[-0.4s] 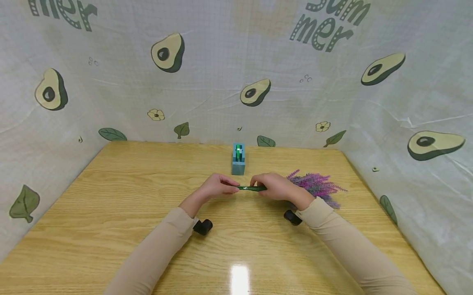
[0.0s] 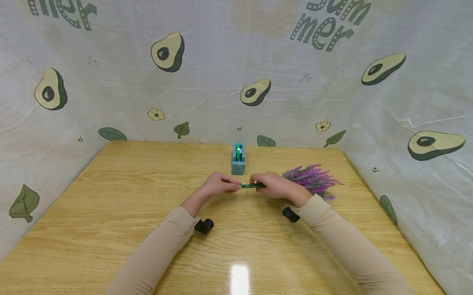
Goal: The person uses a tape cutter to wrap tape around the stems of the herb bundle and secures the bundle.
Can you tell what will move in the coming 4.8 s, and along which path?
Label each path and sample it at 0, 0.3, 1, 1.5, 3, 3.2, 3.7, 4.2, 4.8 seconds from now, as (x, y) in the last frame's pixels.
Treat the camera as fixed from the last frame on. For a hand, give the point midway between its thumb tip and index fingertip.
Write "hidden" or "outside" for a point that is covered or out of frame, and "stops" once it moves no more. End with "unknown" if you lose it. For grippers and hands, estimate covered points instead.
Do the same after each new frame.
left hand: (242, 189) (240, 188) (237, 184) (235, 185) (237, 181) (238, 181) (237, 180) stops
right hand: (256, 191) (257, 189) (250, 188) (247, 188) (248, 184) stops

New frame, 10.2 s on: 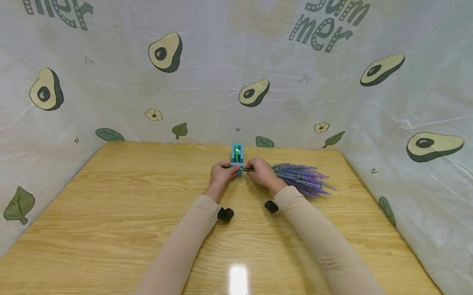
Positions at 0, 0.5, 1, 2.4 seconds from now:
purple lavender bundle: (287, 175) (286, 178) (290, 174) (291, 189)
left hand: (236, 165) (235, 168) (239, 175) (223, 190)
right hand: (247, 172) (247, 177) (249, 178) (247, 191)

